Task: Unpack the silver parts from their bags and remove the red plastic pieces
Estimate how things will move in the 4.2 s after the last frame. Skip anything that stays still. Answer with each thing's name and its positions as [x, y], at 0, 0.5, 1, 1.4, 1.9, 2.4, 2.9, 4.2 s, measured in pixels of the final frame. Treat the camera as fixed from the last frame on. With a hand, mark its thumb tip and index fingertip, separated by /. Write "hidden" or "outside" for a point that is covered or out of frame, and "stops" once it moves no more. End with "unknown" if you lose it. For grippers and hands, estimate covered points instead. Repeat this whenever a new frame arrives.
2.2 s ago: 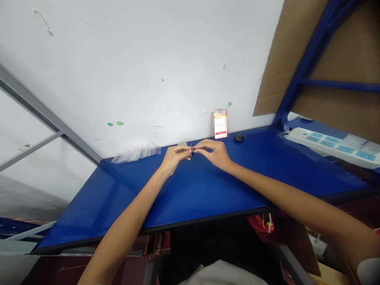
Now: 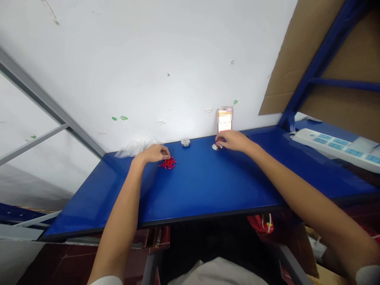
silver disc: hidden hidden hidden [189, 151] [203, 155] [202, 156] [201, 158] [198, 163]
small red piece: hidden hidden hidden [178, 142] [201, 154] [203, 155] [202, 155] hidden
left hand: [168, 159]/[170, 158] [170, 162]/[170, 160] [169, 153]/[168, 153] [181, 143]/[181, 143] [202, 154]/[204, 154] [202, 155]/[204, 158] [204, 156]/[205, 158] [209, 159]/[208, 156]
right hand: [219, 142]/[217, 142] [195, 140]/[194, 142] [187, 144]/[186, 145] [195, 151]/[191, 150] [210, 150]/[202, 152] [208, 151]/[202, 152] [208, 151]/[202, 154] [205, 158]/[203, 160]

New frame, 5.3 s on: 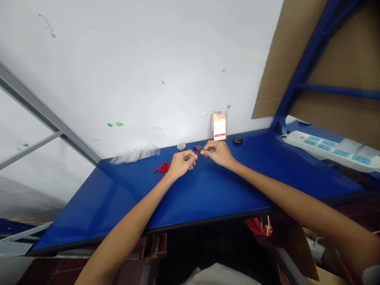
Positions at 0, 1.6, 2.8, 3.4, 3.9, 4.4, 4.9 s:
small red piece: [198, 153] [207, 149] hidden hidden hidden hidden hidden
left hand: [198, 156]/[196, 162] [161, 160]/[159, 163] [166, 149]/[167, 150] [185, 152]/[186, 153] [187, 152]/[188, 152] [185, 156]/[186, 156] [188, 151]/[186, 152]
right hand: [200, 151]/[203, 154] [210, 152]/[208, 149] [183, 148]/[183, 150] [192, 153]/[187, 152] [191, 154]/[186, 152] [189, 154]/[185, 153] [188, 153]/[185, 145]

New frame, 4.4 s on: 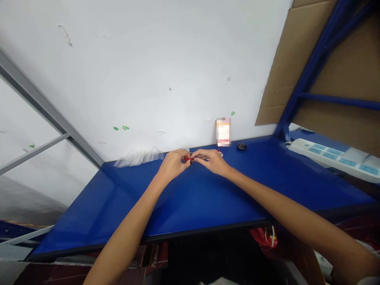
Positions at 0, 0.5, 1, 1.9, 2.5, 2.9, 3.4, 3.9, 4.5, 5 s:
silver disc: [192, 159] [191, 154] [196, 156] [207, 157] stops
small red piece: [189, 159] [191, 156] [196, 155] [211, 154] [211, 155] hidden hidden hidden hidden hidden
left hand: [190, 161]/[191, 161] [193, 156]/[191, 156] [194, 158]/[196, 155] [190, 159]/[190, 156] [189, 158]/[190, 156] [171, 163]/[172, 165] [173, 174]/[174, 173] [173, 176]/[175, 176] [192, 158]/[192, 155] [193, 157]/[194, 157]
right hand: [194, 159]/[190, 158] [193, 158]/[190, 150] [198, 153]/[196, 155] [212, 146]/[208, 145] [212, 148]/[209, 147] [209, 147]/[205, 147] [193, 152]/[188, 151] [188, 153]/[187, 154] [200, 159]/[194, 158] [198, 160]/[193, 156]

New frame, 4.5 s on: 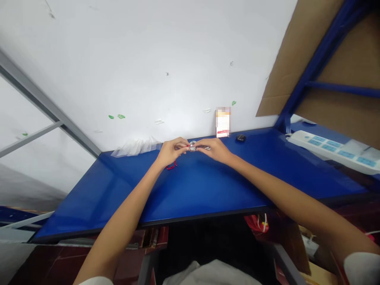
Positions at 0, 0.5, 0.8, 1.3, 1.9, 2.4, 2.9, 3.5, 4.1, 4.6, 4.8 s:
silver disc: [192, 146] [194, 147] [192, 147] [192, 147] [192, 147] [197, 147] [217, 147] [213, 151] [213, 152] [219, 145] [219, 145]
small red piece: [188, 146] [193, 147] [191, 148] [192, 146] [192, 145] [199, 145] [215, 143] [213, 147] hidden hidden hidden
left hand: [190, 148]/[190, 146] [191, 148]/[192, 148] [190, 148]/[193, 148] [195, 149]/[193, 148] [194, 148]/[193, 148] [193, 147]/[195, 147] [183, 144]/[185, 142] [177, 145]/[180, 142] [180, 144]/[182, 144] [193, 146]/[194, 146] [196, 150]/[198, 149]
right hand: [197, 149]/[192, 148] [196, 150]/[191, 146] [194, 151]/[191, 142] [194, 151]/[190, 146] [195, 150]/[191, 145] [199, 145]/[197, 146] [214, 143]/[213, 144] [214, 147]/[213, 147] [208, 145]/[208, 146] [195, 141]/[190, 146] [196, 143]/[194, 146]

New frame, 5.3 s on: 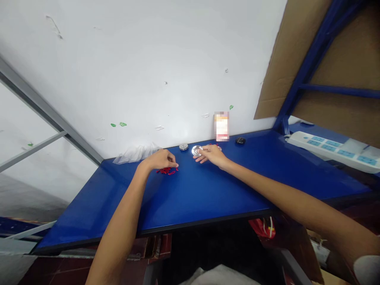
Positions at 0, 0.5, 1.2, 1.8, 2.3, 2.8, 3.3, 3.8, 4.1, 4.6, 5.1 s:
silver disc: [197, 151] [196, 153] [194, 155] [193, 152] [193, 152] [192, 153] [191, 152] [194, 153] [199, 147] [204, 153] [205, 156]
small red piece: hidden hidden [191, 152] [192, 152] [193, 153] [193, 154] [194, 154] [194, 153] [201, 148] [206, 152] hidden
left hand: [177, 165]/[174, 168] [179, 167]/[179, 168] [191, 154]/[194, 154] [190, 153]/[192, 153] [190, 153]/[192, 152] [190, 154]/[192, 154] [192, 152]/[191, 154] [194, 152]/[193, 154] [189, 148]/[190, 150] [188, 152]/[190, 151] [170, 156]/[168, 159]
right hand: [195, 150]/[195, 155] [194, 151]/[194, 155] [192, 156]/[189, 157] [193, 156]/[188, 154] [192, 159]/[187, 153] [193, 159]/[185, 153] [197, 158]/[188, 149] [198, 153]/[195, 153] [204, 147]/[203, 147] [209, 151]/[208, 151] [207, 150]/[206, 150]

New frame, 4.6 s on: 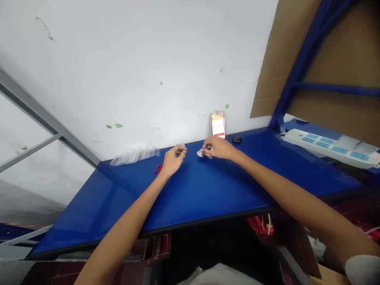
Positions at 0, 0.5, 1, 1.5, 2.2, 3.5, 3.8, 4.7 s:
small red piece: hidden hidden hidden [172, 154] [185, 150] [189, 151] [190, 151] [194, 150]
left hand: [185, 152]/[187, 151] [167, 156]/[165, 160] [168, 166]/[170, 165] [170, 156]/[173, 155] [187, 151]/[185, 151] [188, 152]/[190, 153] [189, 151]/[189, 153] [192, 152]/[189, 152]
right hand: [205, 150]/[205, 151] [204, 150]/[202, 149] [192, 151]/[188, 150] [183, 146]/[185, 148] [196, 150]/[190, 148] [193, 153]/[185, 148] [191, 154]/[186, 147] [197, 148]/[195, 149]

